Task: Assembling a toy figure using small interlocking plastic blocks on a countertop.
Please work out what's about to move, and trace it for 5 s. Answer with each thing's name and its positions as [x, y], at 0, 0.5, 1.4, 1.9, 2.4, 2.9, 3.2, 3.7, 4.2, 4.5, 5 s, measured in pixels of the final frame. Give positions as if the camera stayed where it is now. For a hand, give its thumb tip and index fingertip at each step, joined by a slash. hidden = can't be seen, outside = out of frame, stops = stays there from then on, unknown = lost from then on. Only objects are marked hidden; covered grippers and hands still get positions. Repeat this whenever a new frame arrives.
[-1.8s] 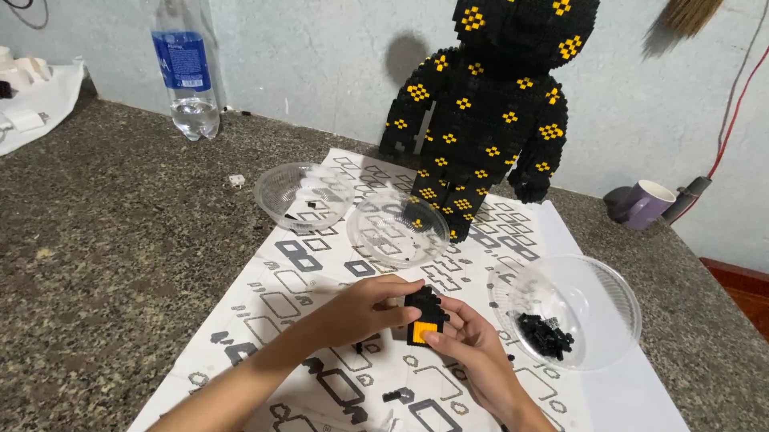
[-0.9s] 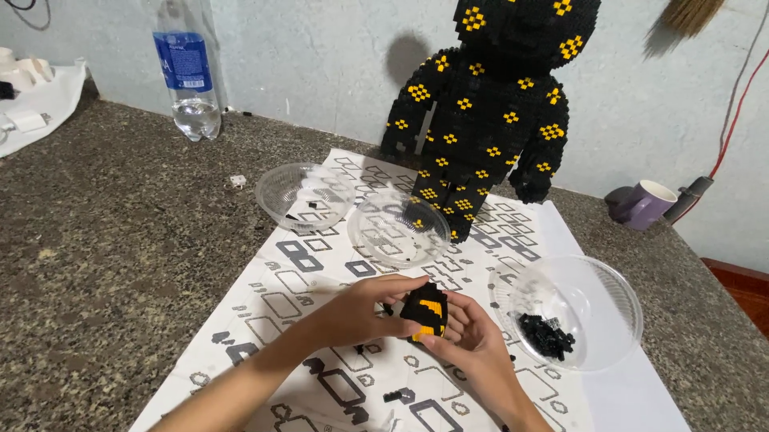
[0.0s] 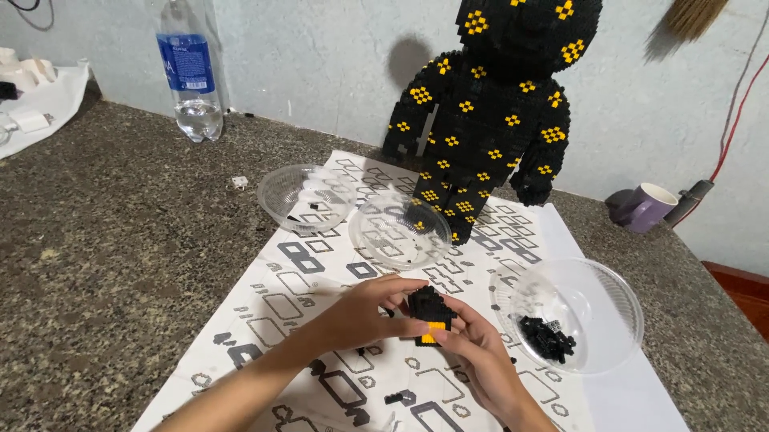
black U-shaped block assembly: [428, 305] [425, 303] [412, 323] [408, 320] [410, 321] [413, 324] [417, 311] [425, 301] [443, 303] [449, 305] [450, 309]
yellow and black block assembly: [433, 332] [433, 328] [446, 317] [454, 311] stops
small white toy hammer: hidden hidden hidden [389, 292] [424, 301] [421, 313] [382, 281] hidden hidden hidden hidden
left hand: [421, 327]/[424, 285] [422, 337]/[426, 280] [413, 348]/[420, 318] [375, 290]/[364, 286] [410, 298]/[400, 315] [409, 316]/[400, 326] [380, 279]/[370, 278] [406, 297]/[419, 277] [422, 300]/[429, 289] [422, 303]/[433, 292] [431, 312]/[432, 301]
right hand: [435, 333]/[433, 299] [438, 329]/[432, 300] [450, 340]/[441, 289] [422, 343]/[416, 314] [421, 342]/[425, 315] [420, 343]/[424, 307] [430, 333]/[436, 294] [445, 324]/[449, 290] [470, 312]/[467, 285] [475, 311]/[471, 287] [482, 306]/[474, 286]

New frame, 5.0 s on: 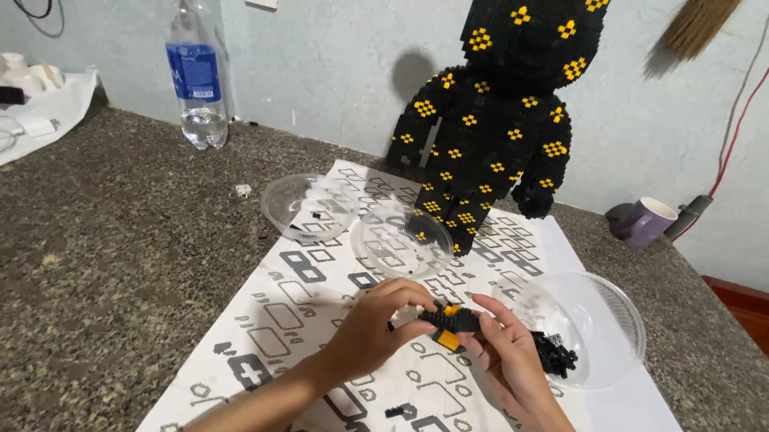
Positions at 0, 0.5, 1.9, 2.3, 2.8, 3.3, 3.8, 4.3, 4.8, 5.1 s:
black U-shaped block assembly: [451, 320] [444, 320] [432, 316] [432, 315] [431, 317] [434, 311] [435, 299] [436, 305] [439, 311] [442, 313]
left hand: [432, 324]/[433, 312] [432, 323]/[439, 301] [437, 329]/[430, 303] [436, 330]/[432, 303] [434, 334]/[427, 306] [432, 318]/[435, 288] [431, 317]/[434, 304] [427, 316]/[428, 315] [417, 298]/[432, 310] [421, 297]/[440, 293]
right hand: [483, 318]/[475, 298] [472, 325]/[462, 314] [456, 325]/[454, 312] [456, 325]/[453, 310] [455, 327]/[454, 312] [452, 329]/[453, 306] [445, 354]/[467, 293] [435, 353]/[452, 295] [443, 330]/[438, 303] [448, 333]/[447, 299]

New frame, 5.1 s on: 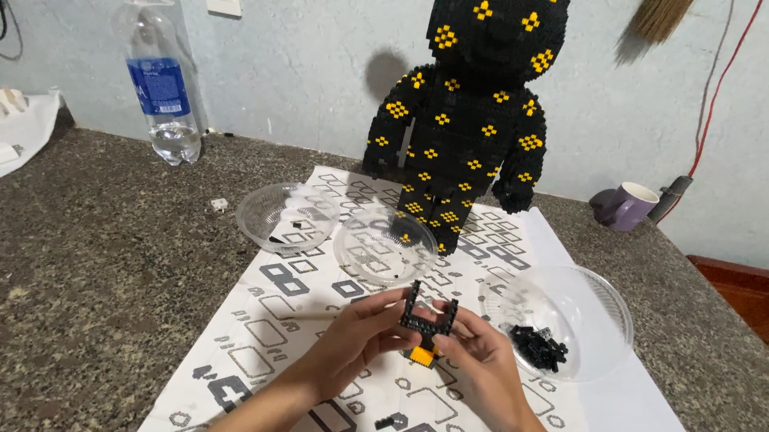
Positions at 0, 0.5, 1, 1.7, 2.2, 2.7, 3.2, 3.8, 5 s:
black U-shaped block assembly: [427, 318] [427, 320] [426, 321] [438, 308] [418, 320] [413, 306] [412, 306] [414, 307] [416, 311]
clear plastic bowl of black bricks: [555, 324] [555, 324] [555, 324] [555, 324] [555, 324] [551, 318] [545, 316] stops
left hand: [403, 304]/[424, 297] [409, 316]/[421, 300] [409, 314]/[420, 299] [371, 343]/[378, 341] [396, 329]/[405, 301] [393, 317]/[391, 297] [393, 315]/[391, 299] [394, 316]/[392, 299] [397, 320]/[397, 314]
right hand: [433, 339]/[431, 303] [436, 336]/[429, 297] [433, 334]/[423, 305] [451, 319]/[446, 295] [428, 338]/[425, 308] [565, 322]/[554, 313] [556, 328]/[546, 314] [564, 346]/[538, 316] [544, 325]/[529, 310]

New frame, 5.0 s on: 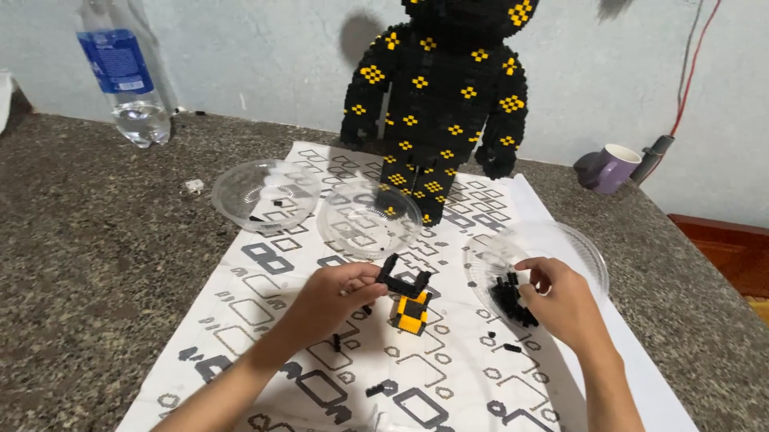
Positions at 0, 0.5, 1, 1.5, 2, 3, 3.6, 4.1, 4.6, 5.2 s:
black U-shaped block assembly: [402, 281] [394, 291] [392, 285] [395, 277] [400, 273] [392, 275] [395, 280] [404, 297] [413, 282] [424, 304]
left hand: [384, 291]/[384, 285] [384, 288]/[385, 290] [383, 271]/[385, 280] [403, 302]/[395, 281] [403, 296]/[388, 256] [416, 313]/[426, 295] [415, 303]/[419, 300] [395, 282]/[401, 276] [377, 265]/[386, 257] [396, 285]/[405, 277]
right hand: [529, 287]/[514, 274] [478, 279]/[472, 259] [419, 306]/[420, 291] [419, 299]/[414, 288] [421, 297]/[415, 287] [417, 309]/[408, 302] [415, 305]/[414, 276] [385, 344]/[403, 275] [424, 299]/[424, 261] [439, 284]/[419, 270]

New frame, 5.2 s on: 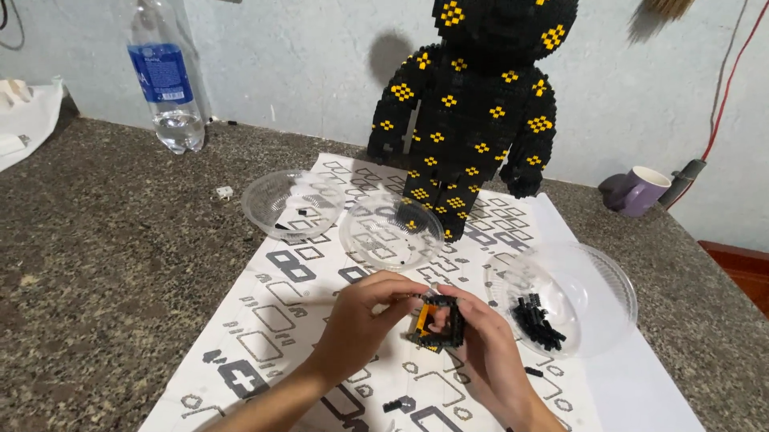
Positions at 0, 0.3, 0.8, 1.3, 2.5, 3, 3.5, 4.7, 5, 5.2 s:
left hand: [418, 300]/[427, 293] [420, 307]/[430, 301] [419, 304]/[421, 301] [419, 305]/[420, 302] [417, 303]/[420, 301] [418, 304]/[421, 302] [417, 305]/[420, 303] stops

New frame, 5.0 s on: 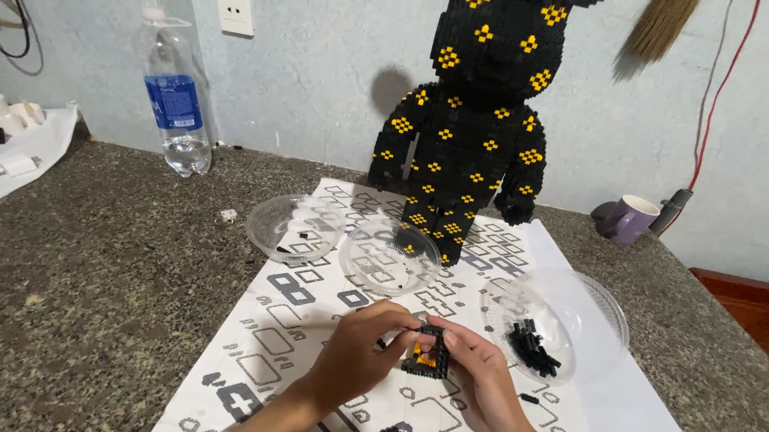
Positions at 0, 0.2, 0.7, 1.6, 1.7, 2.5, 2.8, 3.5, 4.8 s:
black U-shaped block assembly: [430, 353] [430, 353] [428, 343] [432, 329] [433, 329] [437, 321] stops
left hand: [413, 330]/[416, 329] [416, 332]/[416, 332] [415, 334]/[417, 325] [412, 336]/[420, 327] [412, 336]/[417, 328] [398, 315]/[400, 306] [396, 319]/[402, 308] [408, 327]/[411, 320] [401, 379]/[400, 395]
right hand: [445, 331]/[428, 318] [445, 332]/[428, 320] [445, 333]/[430, 310] [436, 350]/[434, 310] [437, 349]/[433, 310] [447, 339]/[446, 306] [446, 342]/[450, 306] [441, 343]/[445, 307] [436, 346]/[433, 316]

